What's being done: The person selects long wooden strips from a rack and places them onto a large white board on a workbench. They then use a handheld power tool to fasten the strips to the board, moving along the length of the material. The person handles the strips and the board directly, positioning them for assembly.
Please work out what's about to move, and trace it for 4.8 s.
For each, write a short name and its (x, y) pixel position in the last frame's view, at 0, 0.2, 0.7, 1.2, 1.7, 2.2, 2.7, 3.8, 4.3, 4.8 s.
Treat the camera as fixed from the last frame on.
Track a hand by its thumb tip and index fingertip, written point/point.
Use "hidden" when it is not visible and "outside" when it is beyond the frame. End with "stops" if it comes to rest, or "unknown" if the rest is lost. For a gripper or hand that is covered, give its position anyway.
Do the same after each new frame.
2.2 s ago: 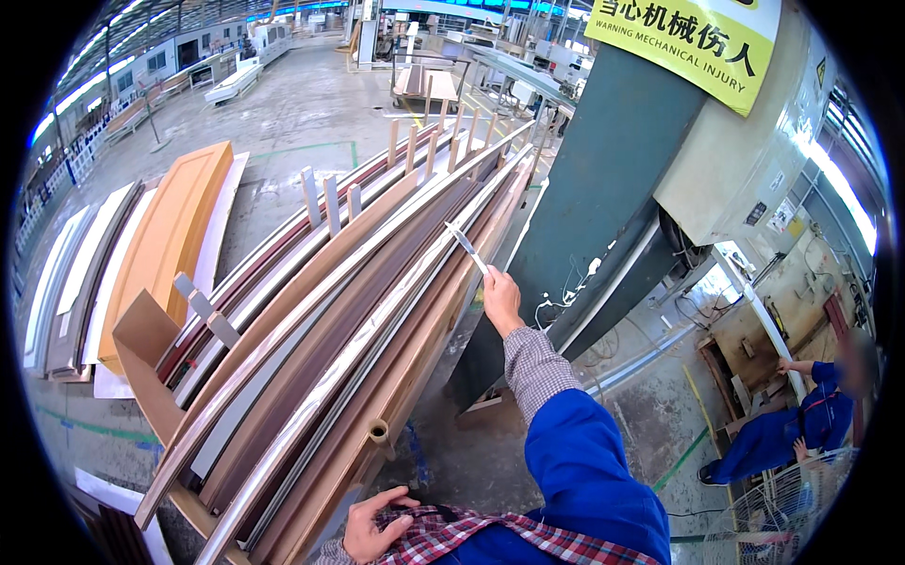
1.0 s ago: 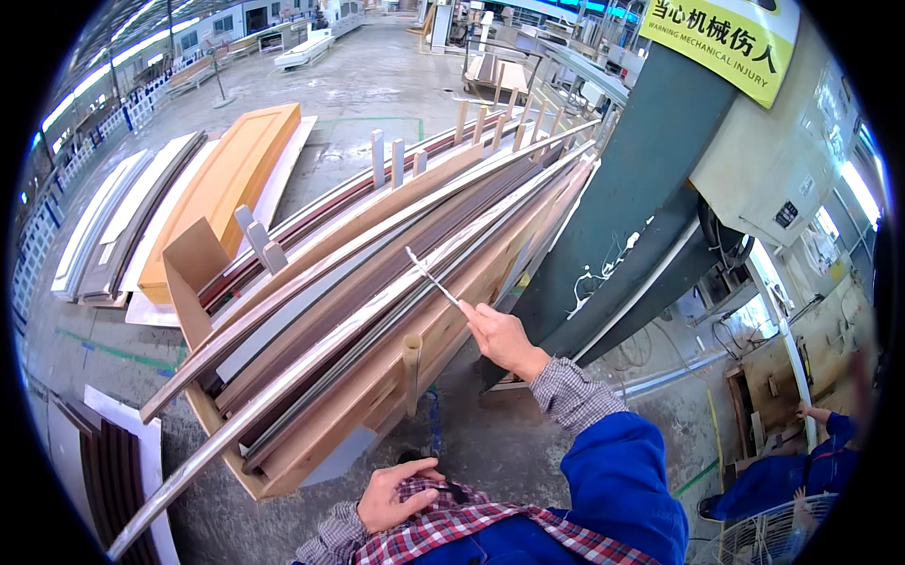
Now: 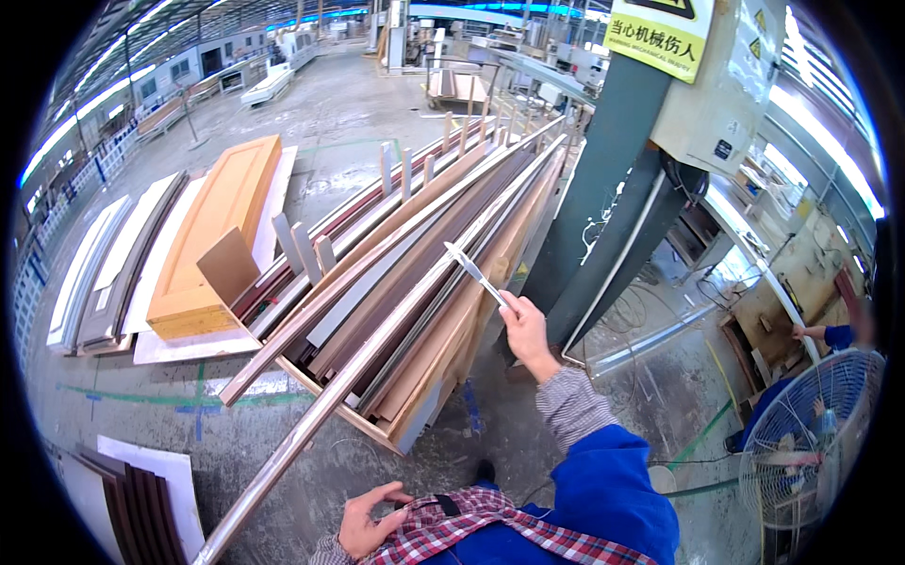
metal putty knife: (477, 274) (478, 283) (446, 318) (400, 372) (344, 455) (270, 541) outside outside outside (540, 467)
left hand: (404, 513)/(399, 483) (386, 532)/(384, 501) (396, 555)/(393, 527) outside/(390, 559) outside outside outside outside outside outside
right hand: (503, 310)/(502, 295) (499, 318)/(498, 301) (482, 356)/(476, 337) (452, 409)/(440, 389) (394, 495)/(382, 476) outside/(308, 563) outside outside outside (531, 519)/(537, 496)

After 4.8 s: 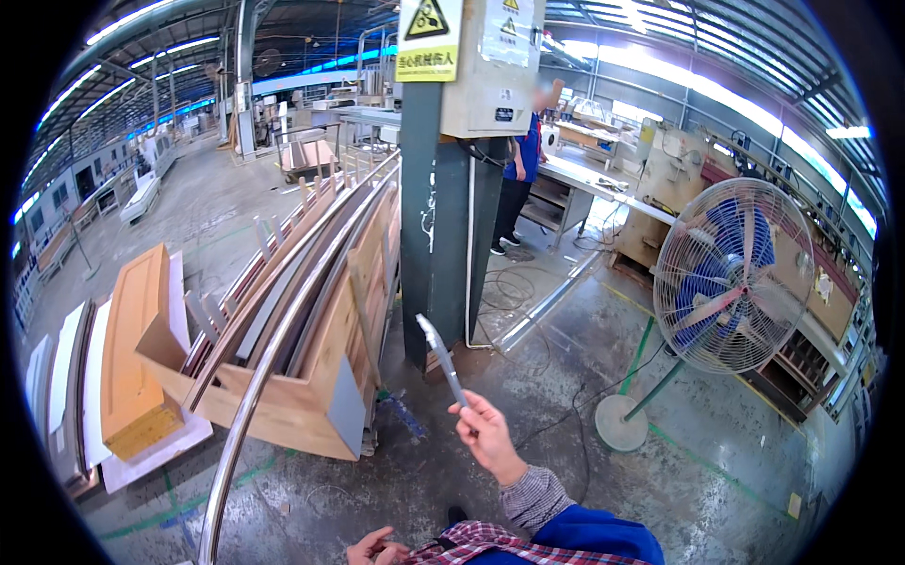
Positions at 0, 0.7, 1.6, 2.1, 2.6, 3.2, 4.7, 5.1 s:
metal putty knife: (445, 363) (464, 245) (459, 208) (440, 191) (461, 199) (536, 244) (570, 219) (527, 203)
left hand: (394, 548)/(390, 530) (448, 388)/(448, 378) (463, 298)/(463, 293) (456, 302)/(456, 297) (470, 301)/(473, 301) (484, 319)/(487, 317) (557, 232)/(553, 238) (523, 222)/(523, 227)
right hand: (465, 411)/(460, 393) (467, 264)/(470, 254) (464, 219)/(463, 218) (445, 199)/(439, 196) (472, 217)/(464, 213) (542, 261)/(534, 257) (574, 224)/(569, 225) (531, 206)/(527, 209)

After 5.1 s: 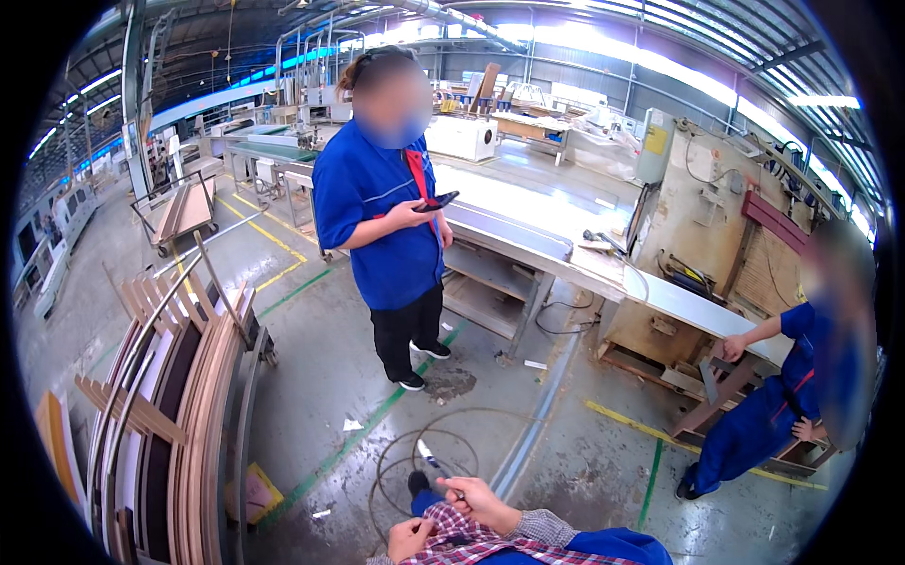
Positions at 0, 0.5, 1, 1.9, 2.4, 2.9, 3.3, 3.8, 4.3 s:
metal putty knife: (436, 465) (349, 375) (314, 320) (351, 268) hidden hidden hidden hidden hidden
left hand: (428, 521)/(431, 526) (341, 435)/(343, 442) (286, 368)/(287, 372) (290, 268)/(290, 272) (318, 234)/(318, 238) (336, 217)/(333, 222) (303, 227)/(300, 235) (255, 246)/(254, 253) (237, 259)/(234, 264)
right hand: (448, 482)/(437, 483) (353, 386)/(351, 395) (314, 330)/(317, 338) (351, 271)/(348, 270) (359, 245)/(355, 250) (373, 268)/(369, 268) (358, 247)/(357, 249) (255, 254)/(258, 257) (208, 289)/(209, 294)

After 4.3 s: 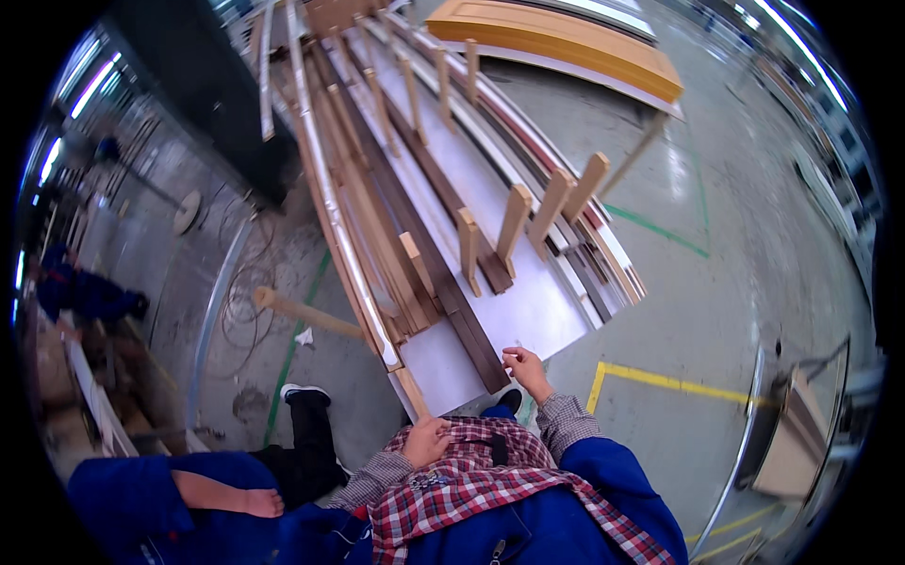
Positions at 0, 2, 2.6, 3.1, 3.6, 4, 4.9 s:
long dark brown wooden strip: (441, 184) (460, 175) (468, 208) (534, 263) (550, 290) (519, 316) (695, 242)
left hand: (450, 440)/(447, 427) (537, 349)/(543, 353) (603, 417)/(600, 419) (652, 478)/(635, 494) (615, 468)/(614, 477) (578, 480)/(546, 498) (554, 369)/(531, 362)
right hand: (505, 354)/(503, 353) (555, 367)/(551, 367) (504, 246)/(503, 265) (504, 237)/(524, 245) (550, 248)/(571, 254) (589, 366)/(604, 362) (712, 351)/(713, 336)

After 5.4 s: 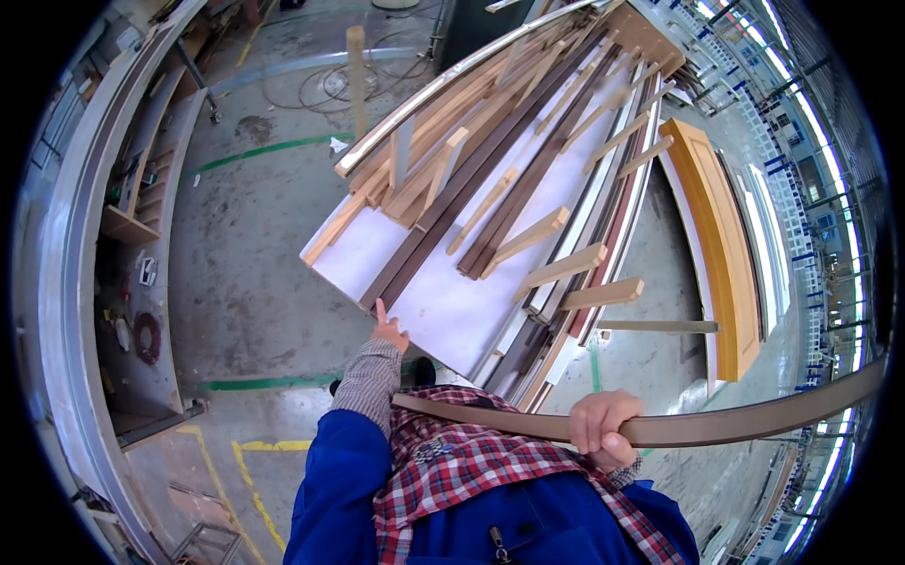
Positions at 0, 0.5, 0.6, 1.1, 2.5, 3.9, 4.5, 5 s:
long dark brown wooden strip: (651, 431) (620, 401) (575, 377) (213, 371) (68, 211) (98, 164) (75, 288) (74, 291)
left hand: (410, 336)/(396, 321) (348, 322)/(335, 318) (298, 329)/(287, 326) (186, 449)/(174, 430) (60, 426)/(65, 430) (74, 356)/(79, 359) (74, 290)/(78, 289) (76, 295)/(80, 297)
right hand: (608, 440)/(611, 441) (547, 424)/(560, 416) (491, 422)/(514, 412) (209, 446)/(226, 434) (79, 193)/(70, 194) (98, 150)/(97, 142) (116, 131)/(117, 122) (112, 136)/(113, 126)

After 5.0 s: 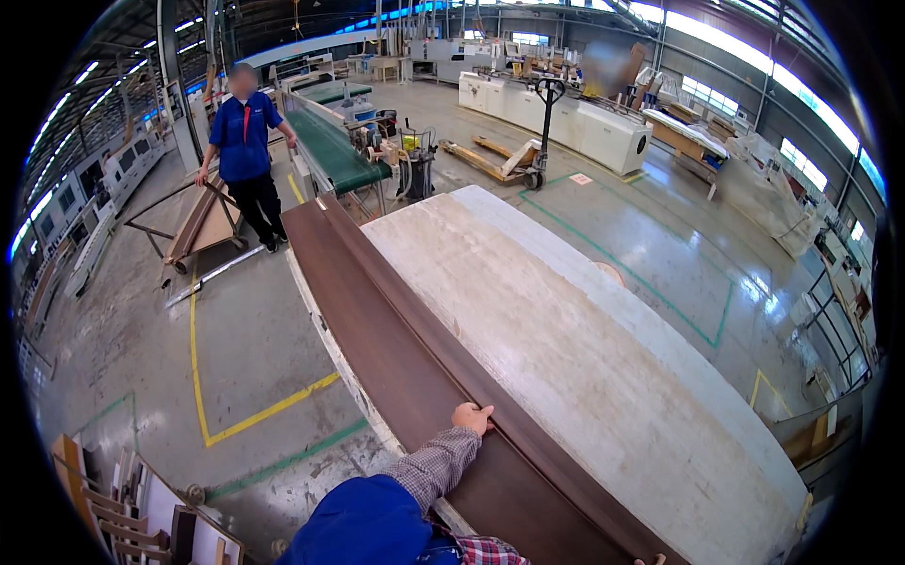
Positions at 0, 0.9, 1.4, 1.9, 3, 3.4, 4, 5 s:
long dark brown wooden strip: (502, 405) (551, 454) (608, 515) (676, 532) (688, 542) (691, 535) (693, 542) (679, 530)
pneumatic nail gun: (792, 511) (792, 511) (792, 511) (792, 511) (806, 507) (817, 498) hidden hidden
left hand: (491, 407)/(486, 411) (536, 456)/(541, 440) (566, 516)/(583, 497) (697, 561)/(710, 543) outside/(724, 554) outside/(727, 550) outside/(728, 551) outside/(715, 564)
right hand: (637, 562)/(663, 554) (633, 561)/(656, 553) (611, 539)/(652, 533) (724, 564)/(732, 558) (794, 520)/(800, 510) (804, 508)/(812, 501) unknown

